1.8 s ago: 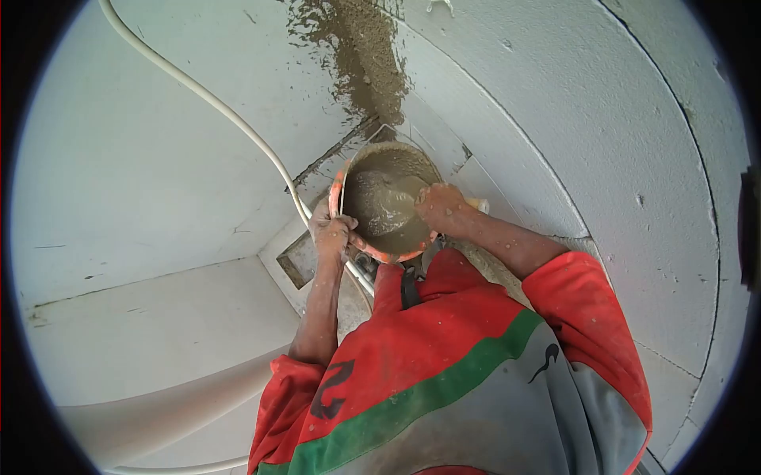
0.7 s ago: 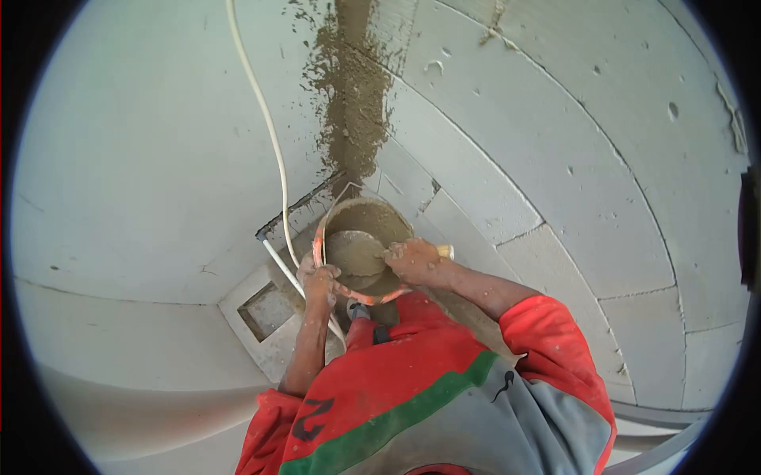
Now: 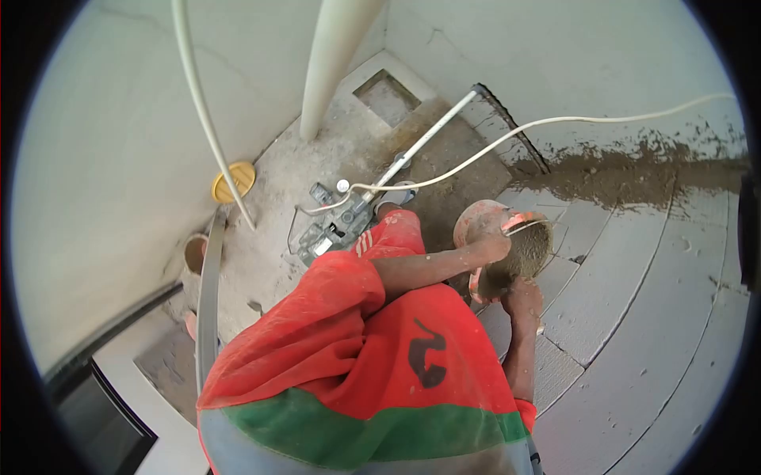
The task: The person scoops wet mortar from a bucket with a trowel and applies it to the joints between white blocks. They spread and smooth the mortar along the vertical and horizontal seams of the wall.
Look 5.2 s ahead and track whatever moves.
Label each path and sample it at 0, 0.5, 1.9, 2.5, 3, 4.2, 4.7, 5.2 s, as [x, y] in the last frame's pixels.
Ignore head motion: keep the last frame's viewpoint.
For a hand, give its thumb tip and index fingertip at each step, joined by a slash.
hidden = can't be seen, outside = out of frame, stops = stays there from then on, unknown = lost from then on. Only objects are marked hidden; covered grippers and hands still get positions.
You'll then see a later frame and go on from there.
orange mortar bucket: [502, 247] [505, 266] [486, 175] [497, 109] [463, 56] [497, 90] [480, 58] [465, 57]
wooden-handled trowel: [518, 275] [523, 285] [461, 210] [502, 164] [517, 92] [499, 122] [638, 84] [640, 188]
left hand: [505, 243]/[500, 244] [504, 259]/[500, 254] [481, 148]/[485, 144] [467, 80]/[472, 75] [422, 42]/[417, 35] [460, 67]/[470, 53] [443, 40]/[443, 28] [428, 42]/[429, 29]
right hand: [511, 284]/[516, 284] [516, 307]/[522, 293] [458, 234]/[467, 235] [501, 197]/[510, 198] [531, 127]/[543, 132] [508, 154]/[516, 150] [662, 129]/[661, 132] [641, 197]/[643, 209]

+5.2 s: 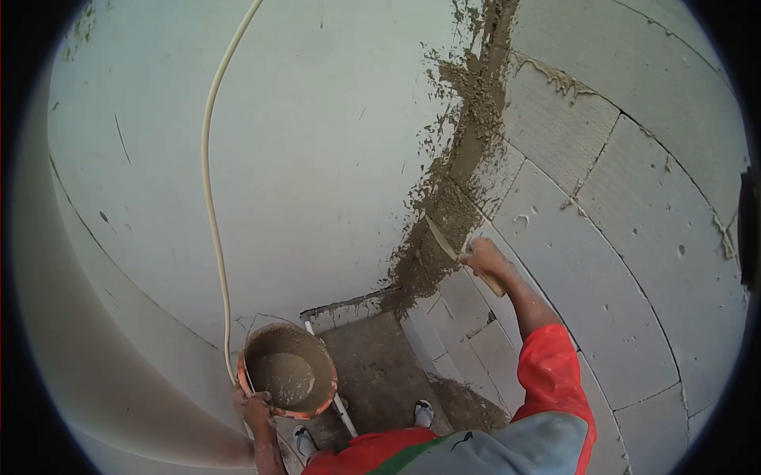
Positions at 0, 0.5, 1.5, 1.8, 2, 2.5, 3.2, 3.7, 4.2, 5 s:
orange mortar bucket: [287, 370] [294, 378] [281, 372] [298, 370] [305, 368] [304, 370] [282, 370] [290, 382] [298, 381] [287, 383]
wooden-handled trowel: [454, 252] [488, 131] [472, 110] [478, 180] [474, 206] [524, 42] [489, 83] [468, 206] [477, 138] [481, 104]
right hand: [463, 258]/[473, 255] [504, 137]/[508, 130] [502, 124]/[494, 125] [489, 191]/[495, 195] [489, 212]/[499, 207] [537, 32]/[532, 24] [535, 100]/[535, 103] [480, 210]/[489, 214] [488, 139]/[487, 133] [523, 121]/[529, 115]

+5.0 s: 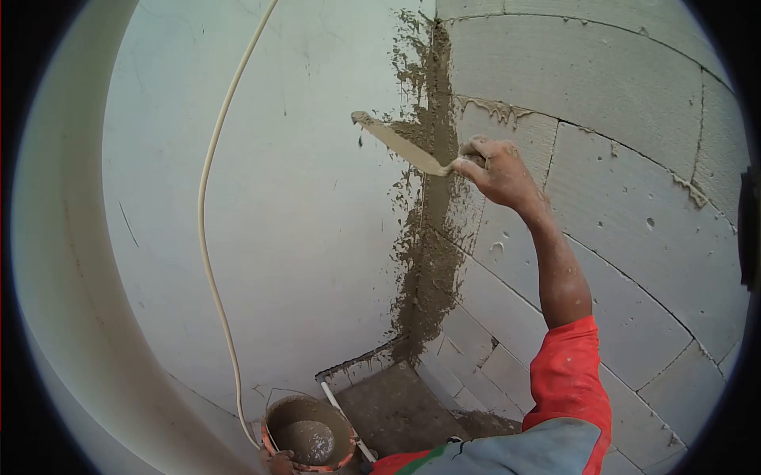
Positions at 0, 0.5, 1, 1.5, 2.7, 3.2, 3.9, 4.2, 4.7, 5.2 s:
orange mortar bucket: [309, 435] [313, 432] [320, 426] [313, 430] [312, 427] [315, 424] [314, 433] [308, 435] [314, 434] [324, 426]
wooden-handled trowel: [423, 160] [428, 180] [385, 303] [396, 166] [404, 107] [416, 102] [390, 221] [385, 189] [388, 219] [381, 308]
left hand: [288, 453]/[273, 442] [291, 452]/[287, 450] [295, 443]/[294, 444] [287, 449]/[275, 440] [287, 445]/[280, 442] [288, 443]/[281, 438] [284, 454]/[276, 446] [281, 457]/[273, 449] [290, 452]/[277, 439] [303, 440]/[290, 429]
right hand: [461, 165]/[468, 157] [441, 187]/[443, 191] [389, 324]/[395, 323] [391, 183]/[395, 190] [391, 117]/[392, 120] [412, 130]/[400, 141] [382, 222]/[379, 229] [383, 211]/[380, 219] [389, 246]/[387, 251] [381, 318]/[377, 322]

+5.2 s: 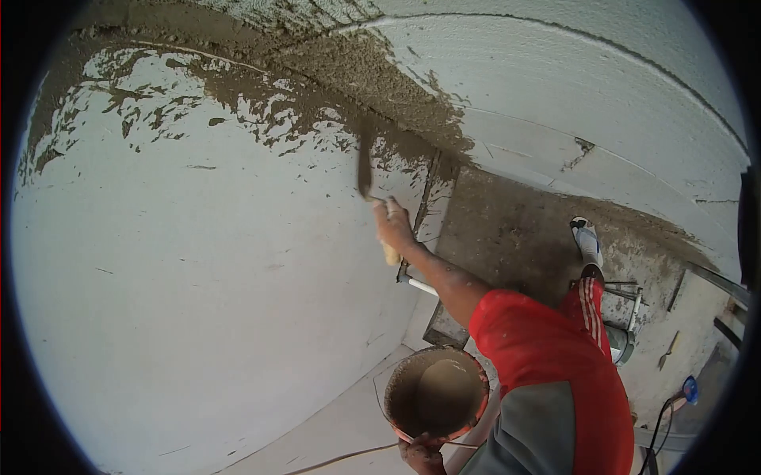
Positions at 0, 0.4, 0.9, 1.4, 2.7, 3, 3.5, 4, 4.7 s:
orange mortar bucket: [436, 393] [441, 384] [433, 384] [441, 386] [455, 354] [455, 350] [456, 344] [439, 389] [447, 370]
wooden-handled trowel: [369, 190] [455, 193] [426, 168] [368, 154] hidden hidden hidden [84, 105] [104, 158]
left hand: [425, 437]/[408, 426] [426, 423]/[414, 415] [427, 419]/[413, 406] [435, 416]/[415, 405] [442, 378]/[434, 378] [446, 376]/[436, 371] [450, 369]/[451, 370] [432, 412]/[417, 406] [436, 398]/[420, 391]
right hand: [380, 207]/[384, 208] [456, 213]/[460, 202] [434, 187]/[433, 161] [383, 171]/[383, 123] unknown

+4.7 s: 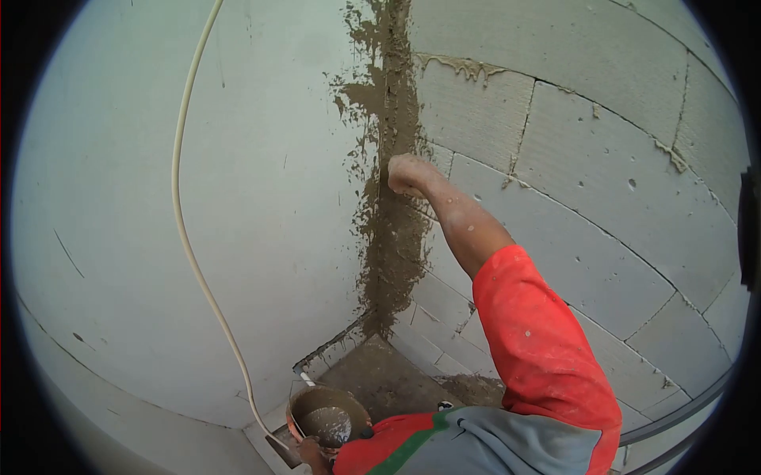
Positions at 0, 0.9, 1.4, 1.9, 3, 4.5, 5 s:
orange mortar bucket: [328, 423] [326, 418] [324, 413] [322, 409] [354, 402] [363, 400] [363, 402]
wooden-handled trowel: [392, 178] [408, 4] [409, 10] [410, 14] [412, 396] [375, 365] [378, 360]
left hand: [308, 442]/[293, 433] [310, 426]/[297, 419] unknown
right hand: [407, 186]/[406, 185] [421, 11]/[431, 13] unknown

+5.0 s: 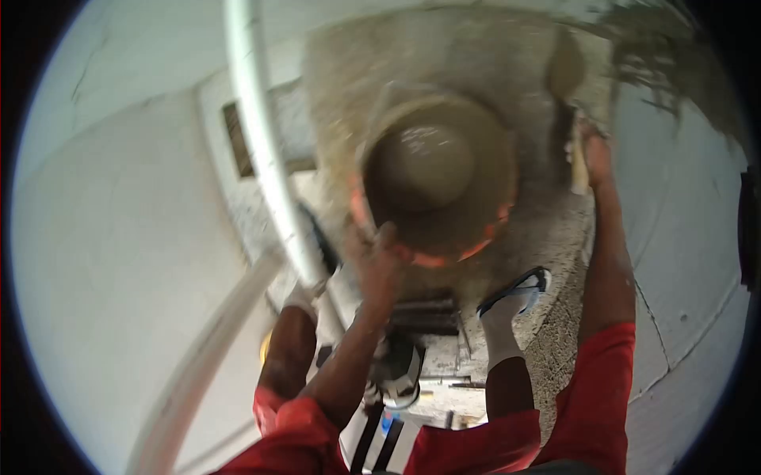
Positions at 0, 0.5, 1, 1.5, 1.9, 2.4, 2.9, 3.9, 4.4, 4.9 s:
orange mortar bucket: [435, 178] [444, 180] [437, 182] [436, 183] [435, 182] [443, 183] [444, 179] [478, 252] [450, 455] outside
wooden-handled trowel: [571, 97] [597, 99] [590, 104] [588, 123] [553, 138] [571, 125] [594, 111] [546, 301] [500, 367] [394, 397]
left hand: [387, 227]/[372, 222] [393, 229]/[373, 206] [390, 232]/[364, 206] [393, 232]/[362, 206] [390, 232]/[358, 206] [399, 232]/[368, 207] [400, 228]/[373, 207] [411, 292]/[402, 247] [346, 460]/[352, 429] [214, 459]/[191, 421]
right hand: [576, 121]/[569, 131] [600, 124]/[591, 132] [587, 117]/[574, 128] [585, 135]/[576, 143] [549, 171]/[557, 167] [565, 158]/[571, 157] [587, 132]/[590, 138] [553, 345]/[568, 324] [503, 406]/[516, 373] [443, 445]/[455, 438]

